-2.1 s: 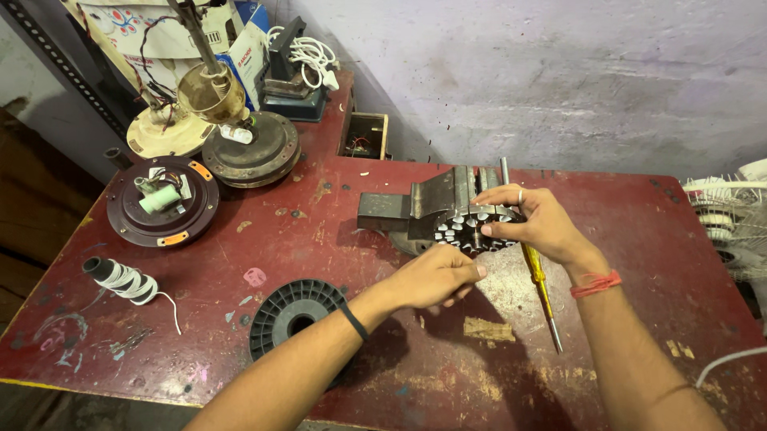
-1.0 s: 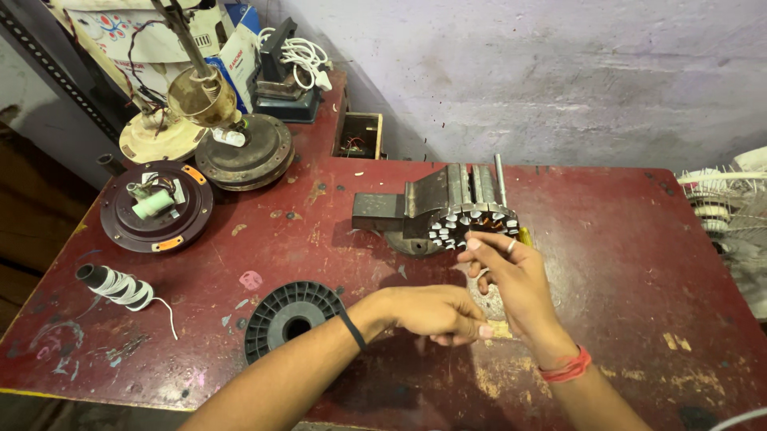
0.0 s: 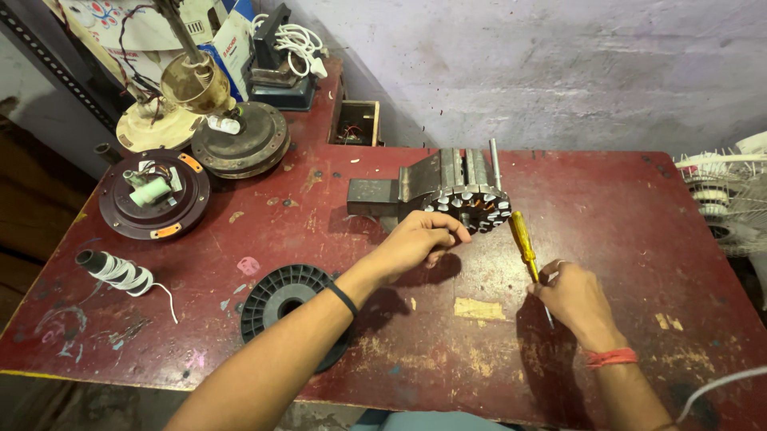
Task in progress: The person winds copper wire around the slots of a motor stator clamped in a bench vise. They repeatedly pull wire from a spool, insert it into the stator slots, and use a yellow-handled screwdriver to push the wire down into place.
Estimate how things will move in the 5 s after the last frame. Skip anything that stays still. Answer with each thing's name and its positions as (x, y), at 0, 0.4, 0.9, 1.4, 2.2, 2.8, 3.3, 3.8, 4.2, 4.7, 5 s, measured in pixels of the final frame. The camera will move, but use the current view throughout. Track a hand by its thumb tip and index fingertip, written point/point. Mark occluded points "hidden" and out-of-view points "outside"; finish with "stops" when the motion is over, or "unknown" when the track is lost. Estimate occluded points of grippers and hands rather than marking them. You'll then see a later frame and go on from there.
yellow-handled screwdriver: (530, 263) (626, 219) (575, 223) (549, 188) (534, 159) (543, 158) (542, 162) (522, 173) (554, 171) (628, 192) (554, 250)
left hand: (452, 238)/(467, 242) (450, 244)/(464, 249) (451, 245)/(465, 249) (449, 244)/(465, 247) (451, 246)/(467, 250) (450, 249)/(466, 252) (451, 251)/(468, 254) (449, 253)/(467, 255) (450, 253)/(467, 255) (457, 259)/(475, 261) (465, 260)/(483, 260)
right hand: (536, 287)/(547, 276) (557, 243)/(557, 238) (503, 215)/(514, 202) (489, 202)/(494, 193) (486, 193)/(484, 190) (489, 191)/(491, 184) (487, 194)/(487, 188) (479, 202)/(479, 195) (491, 199)/(492, 191) (556, 202)/(554, 200) (537, 270)/(543, 277)

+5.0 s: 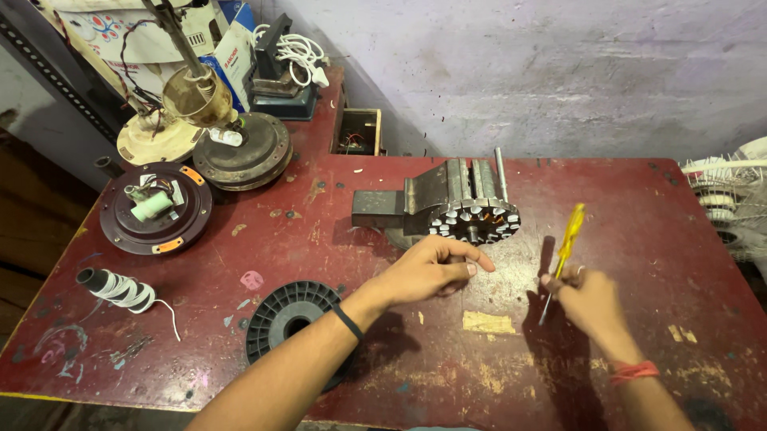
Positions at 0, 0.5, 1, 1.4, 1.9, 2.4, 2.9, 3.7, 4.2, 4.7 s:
yellow-handled screwdriver: (563, 257) (536, 280) stops
thin copper wire: hidden hidden (442, 274) (465, 225) (457, 255) (457, 256) hidden hidden hidden hidden
left hand: (474, 271)/(493, 272) (484, 294)/(502, 294) (467, 229)/(475, 236) (466, 211)/(470, 228) (466, 205)/(469, 226) (469, 213)/(471, 230) (456, 233)/(472, 237) (460, 251)/(480, 256) (454, 242)/(474, 244) (455, 242)/(471, 243)
right hand: (546, 278)/(552, 285) (508, 245)/(515, 223) (485, 229)/(487, 219) (482, 223)/(494, 204) (480, 219)/(477, 198) (481, 217)/(479, 184) (477, 219)/(468, 195) (475, 226)/(471, 195) (478, 223)/(479, 195) (478, 221)/(481, 198)

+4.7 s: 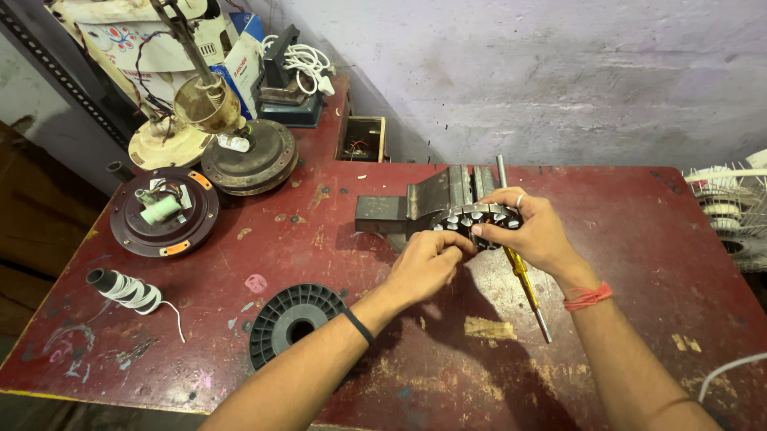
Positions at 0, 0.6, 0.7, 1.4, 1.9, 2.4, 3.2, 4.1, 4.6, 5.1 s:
left hand: (455, 251)/(471, 253) (464, 268)/(475, 283) (464, 272)/(475, 287) (480, 313)/(497, 322) (460, 221)/(464, 239) (461, 221)/(464, 240) (463, 225)/(471, 237) (460, 248)/(470, 256) (466, 259)/(474, 269) (467, 267)/(472, 276)
right hand: (478, 231)/(481, 209) (478, 233)/(480, 211) (478, 233)/(481, 210) (476, 251)/(475, 237) (486, 229)/(497, 220) (479, 222)/(483, 197) (482, 222)/(487, 198) (474, 232)/(471, 208) (476, 235)/(470, 209) (479, 241)/(473, 212)

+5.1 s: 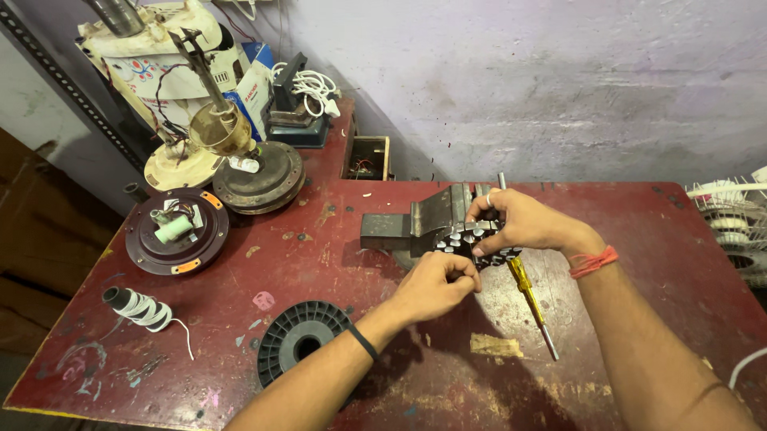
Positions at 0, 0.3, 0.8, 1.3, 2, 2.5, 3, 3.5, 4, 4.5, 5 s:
left hand: (467, 281)/(473, 291) (476, 272)/(470, 290) (480, 280)/(458, 302) (490, 311)/(466, 329) (462, 260)/(472, 270) (494, 407)/(506, 417) (458, 271)/(470, 266) (507, 406)/(516, 410) (469, 284)/(480, 276) (532, 360)/(539, 355) (468, 229)/(476, 243)
right hand: (479, 256)/(472, 227) (478, 255)/(472, 228) (475, 249)/(470, 220) (517, 251)/(524, 236) (466, 370)/(458, 364) (499, 269)/(484, 262) (464, 385)/(458, 385) (498, 270)/(485, 267) (471, 400)/(460, 391) (487, 265)/(485, 250) (492, 233)/(498, 224)

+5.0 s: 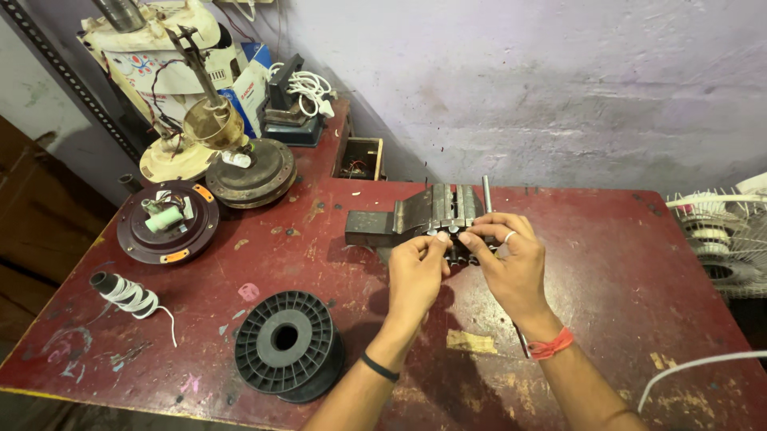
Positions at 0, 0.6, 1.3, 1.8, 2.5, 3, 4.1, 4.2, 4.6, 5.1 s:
black plastic wire spool: (288, 344) (288, 344) (288, 344) (288, 344) (288, 344) (288, 348) (258, 330) (261, 338) stops
thin copper wire: hidden (448, 254) (448, 278) (443, 293) (454, 343) (442, 321) (448, 286) (445, 287) (443, 298) (449, 270)
left hand: (443, 232)/(451, 246) (446, 244)/(454, 259) (438, 274)/(447, 276) (431, 322)/(444, 317) (432, 423)/(451, 409) (332, 372)/(314, 312) (297, 340)/(263, 293) (305, 351)/(281, 305) (415, 255)/(421, 258) (438, 294)/(448, 293)
right hand: (465, 236)/(471, 228) (454, 242)/(459, 215) (453, 249)/(451, 222) (456, 257)/(456, 229) (467, 303)/(456, 289) (448, 388)/(432, 389) (454, 408)/(443, 412) (449, 410)/(440, 413) (444, 407)/(435, 408) (475, 275)/(473, 244)

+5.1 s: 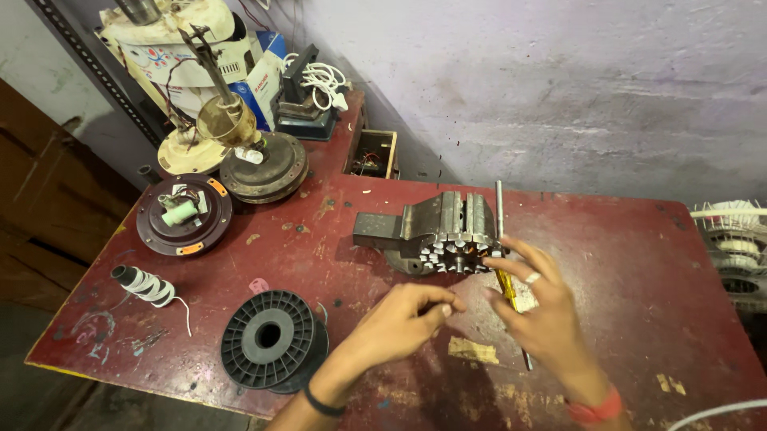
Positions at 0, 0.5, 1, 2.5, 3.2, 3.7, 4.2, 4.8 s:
thin copper wire: (461, 287) (458, 282) (452, 243) (453, 259) (457, 276) (454, 282) (499, 371) (462, 290)
left hand: (449, 312)/(459, 310) (449, 290)/(458, 300) (437, 224)/(441, 246) (448, 252)/(452, 265) (453, 284)/(464, 286) (445, 302)/(459, 302) (449, 376)/(463, 370) (457, 300)/(467, 311)
right hand: (488, 294)/(489, 263) (468, 269)/(470, 261) (470, 253)/(471, 250) (464, 258)/(462, 232) (468, 264)/(465, 239) (465, 264)/(467, 239) (471, 265)/(478, 236) (470, 267)/(470, 255)

